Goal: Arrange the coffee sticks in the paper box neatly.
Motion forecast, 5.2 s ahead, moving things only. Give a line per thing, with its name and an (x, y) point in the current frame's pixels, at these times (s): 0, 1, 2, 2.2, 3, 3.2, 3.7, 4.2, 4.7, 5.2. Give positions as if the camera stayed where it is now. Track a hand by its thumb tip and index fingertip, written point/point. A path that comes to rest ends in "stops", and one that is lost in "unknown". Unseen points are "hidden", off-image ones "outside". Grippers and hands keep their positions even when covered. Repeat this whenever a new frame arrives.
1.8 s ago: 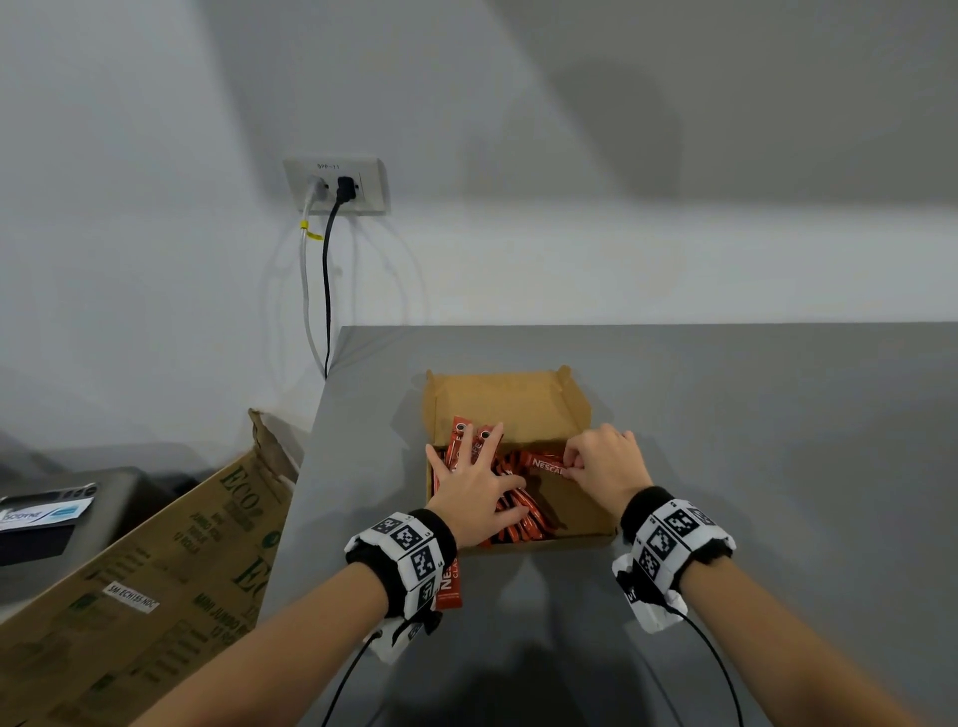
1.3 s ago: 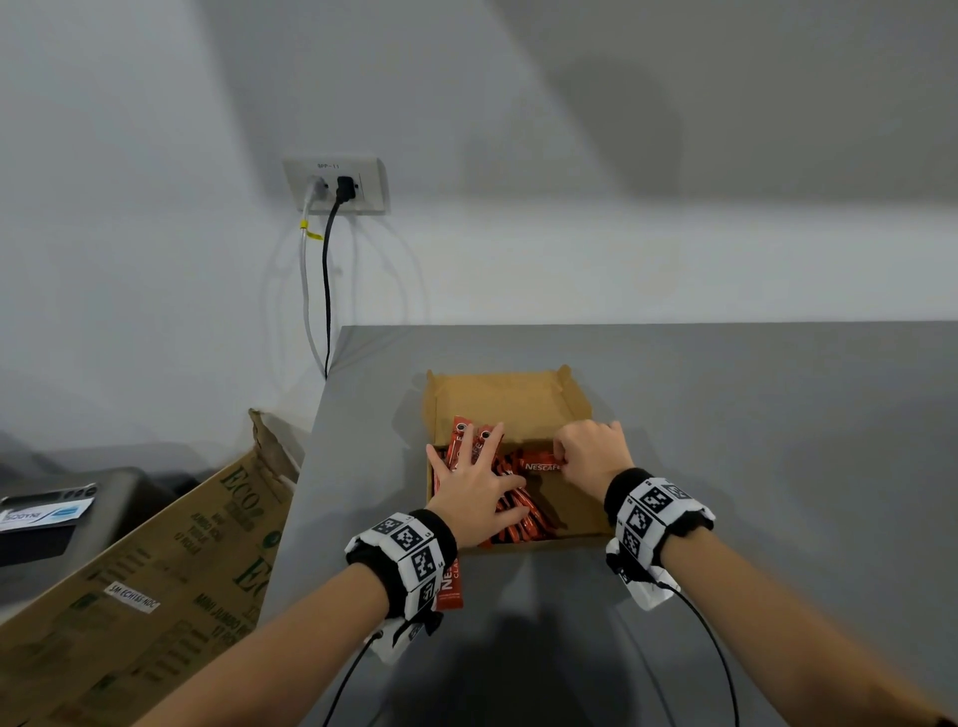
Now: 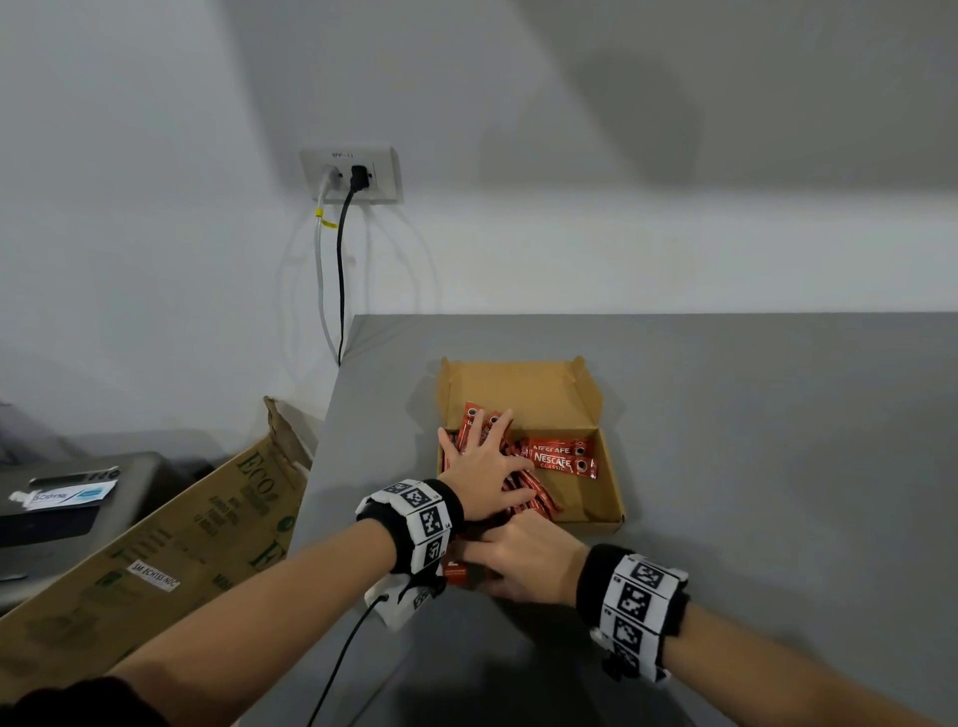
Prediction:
red Nescafe coffee stick: (457, 570) (539, 450) (557, 456) (558, 455) (552, 455) (552, 455) hidden hidden hidden hidden
red Nescafe coffee stick: hidden hidden hidden hidden hidden hidden (540, 486) (555, 454) stops
right hand: (477, 580)/(449, 545) (550, 447)/(538, 420) (577, 450)/(572, 458) (577, 446)/(569, 452) (549, 450)/(556, 441) (546, 454)/(557, 448) (544, 497)/(558, 491) (564, 452)/(567, 458) (563, 461)/(560, 445) (576, 445)/(569, 449)

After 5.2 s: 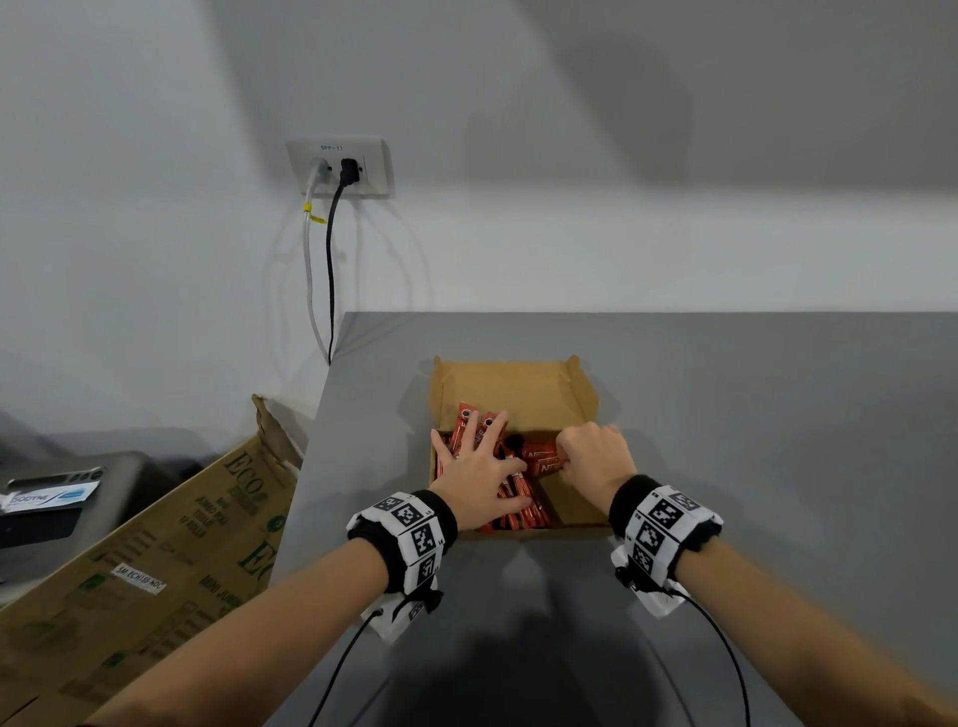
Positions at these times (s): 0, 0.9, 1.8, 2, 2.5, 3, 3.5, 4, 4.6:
red Nescafe coffee stick: hidden hidden hidden hidden hidden hidden (524, 490) (553, 488) (549, 460)
right hand: (571, 447)/(564, 451) (582, 451)/(579, 450) (569, 452)/(572, 440) (571, 451)/(572, 445) (534, 456)/(545, 451) (576, 456)/(586, 449) (517, 486)/(527, 485) (554, 474)/(556, 482) (558, 456)/(549, 451)

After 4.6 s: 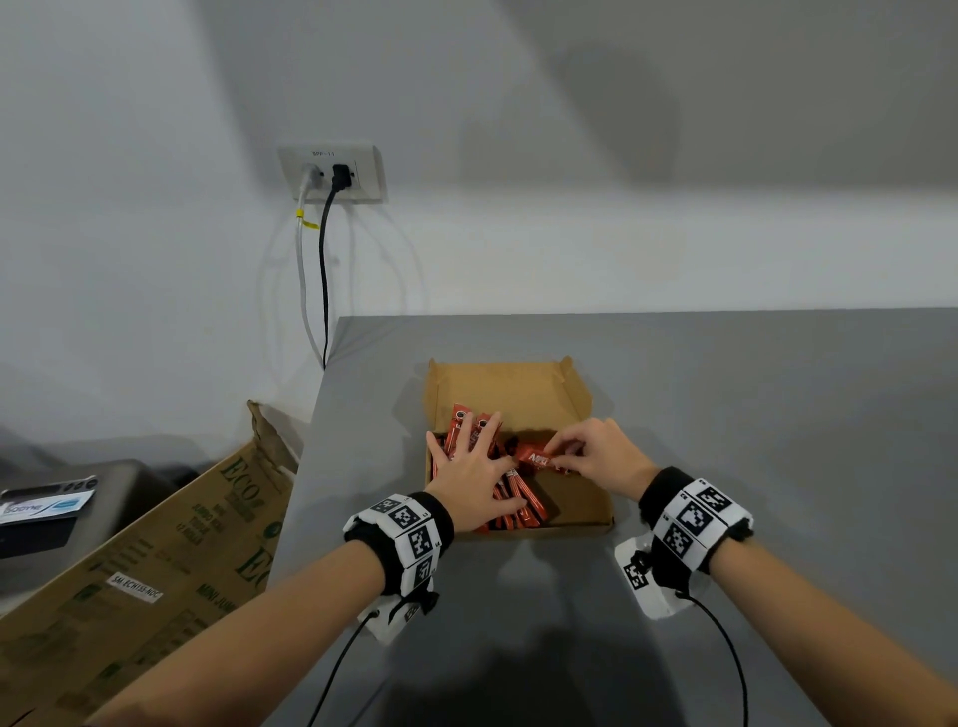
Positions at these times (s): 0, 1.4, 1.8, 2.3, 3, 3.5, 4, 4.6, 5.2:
red Nescafe coffee stick: hidden hidden hidden (533, 495) (542, 461) (552, 472) (549, 470) (547, 476) (539, 470)
right hand: (553, 456)/(544, 451) (547, 458)/(551, 451) (541, 459)/(553, 463) (531, 488)/(537, 494) (551, 473)/(554, 473) (567, 466)/(554, 457) (566, 459)/(558, 461) (544, 472)/(557, 463) (550, 461)/(553, 469)

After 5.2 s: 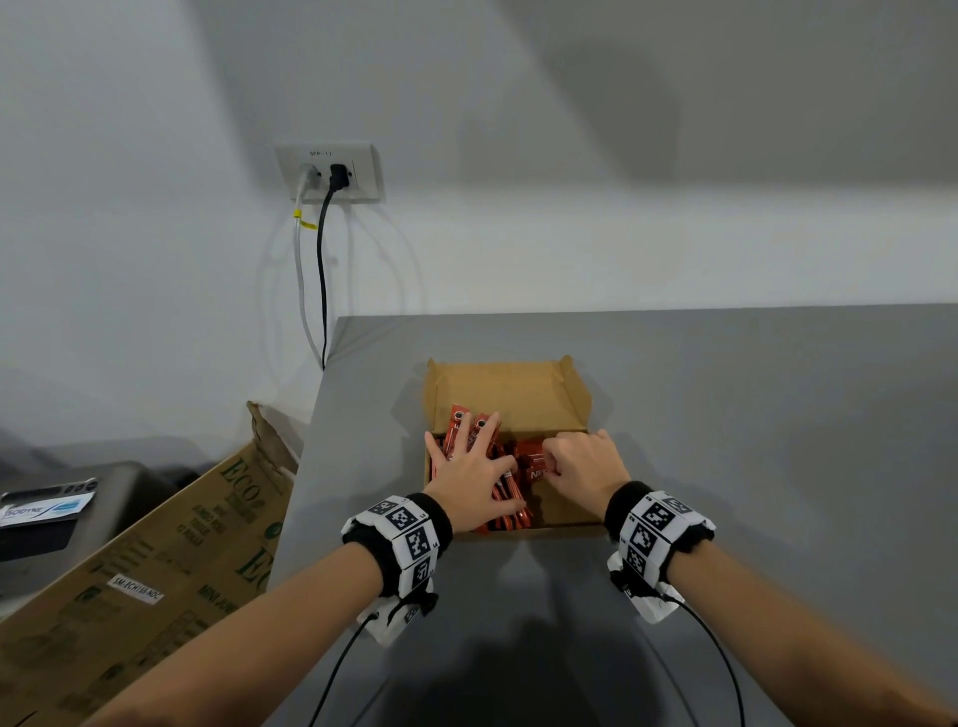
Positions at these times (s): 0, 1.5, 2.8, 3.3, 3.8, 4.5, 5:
red Nescafe coffee stick: hidden (527, 498) (548, 447) (547, 477) stops
right hand: (549, 460)/(553, 468) (525, 490)/(523, 489) (563, 457)/(548, 416) (574, 476)/(564, 478) (579, 458)/(566, 463) (567, 464)/(562, 449) (577, 472)/(576, 444)

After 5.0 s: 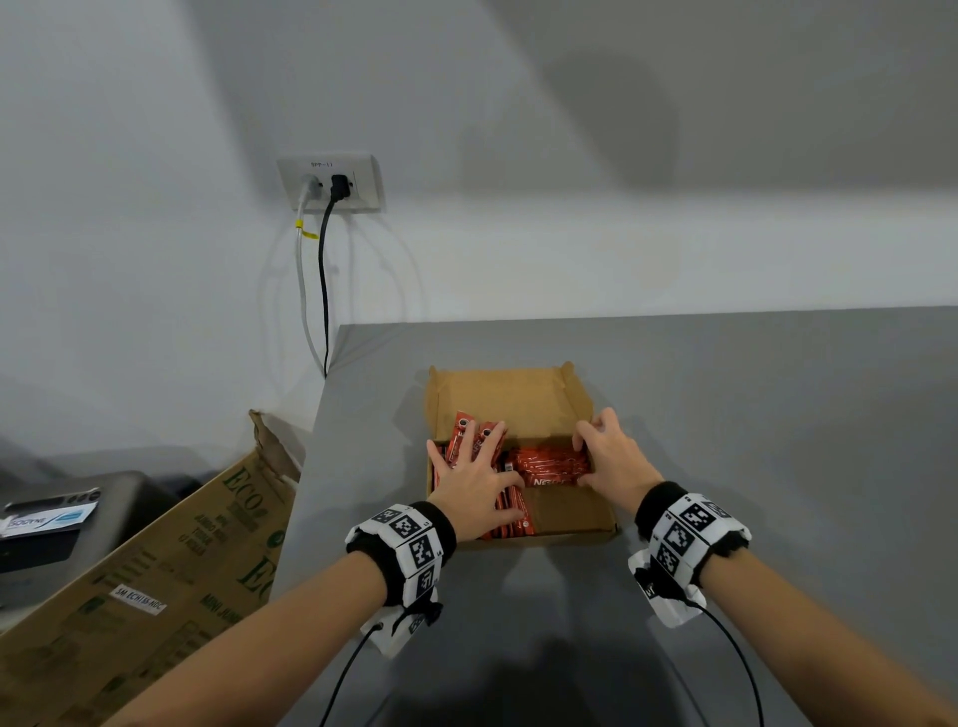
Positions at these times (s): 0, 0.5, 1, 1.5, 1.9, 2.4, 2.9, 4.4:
right hand: (580, 479)/(578, 450) (575, 488)/(579, 459) (578, 479)/(580, 459) (581, 471)/(577, 454) (580, 475)/(577, 458) (542, 488)/(549, 482) (570, 470)/(558, 477) (515, 482)/(523, 486)

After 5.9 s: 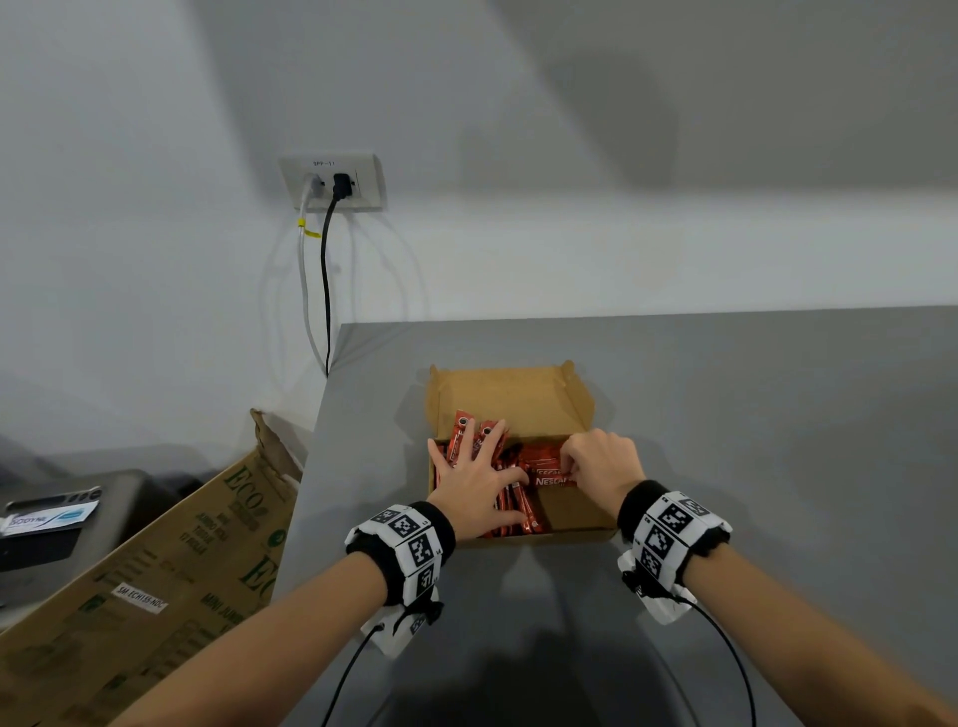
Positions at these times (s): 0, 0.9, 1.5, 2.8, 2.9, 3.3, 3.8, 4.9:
red Nescafe coffee stick: hidden hidden (541, 502) (565, 487) (566, 490) (567, 471) (558, 487) (553, 485)
left hand: (524, 517)/(523, 480) (522, 515)/(519, 479) (521, 516)/(522, 471) (523, 519)/(518, 474) (523, 517)/(519, 472) (522, 518)/(523, 472) (523, 517)/(523, 474) (523, 516)/(530, 461)
right hand: (580, 456)/(564, 464) (552, 476)/(556, 463) (543, 487)/(548, 501) (574, 484)/(563, 464) (571, 487)/(555, 464) (558, 462)/(564, 467) (562, 503)/(568, 498) (569, 476)/(564, 479)

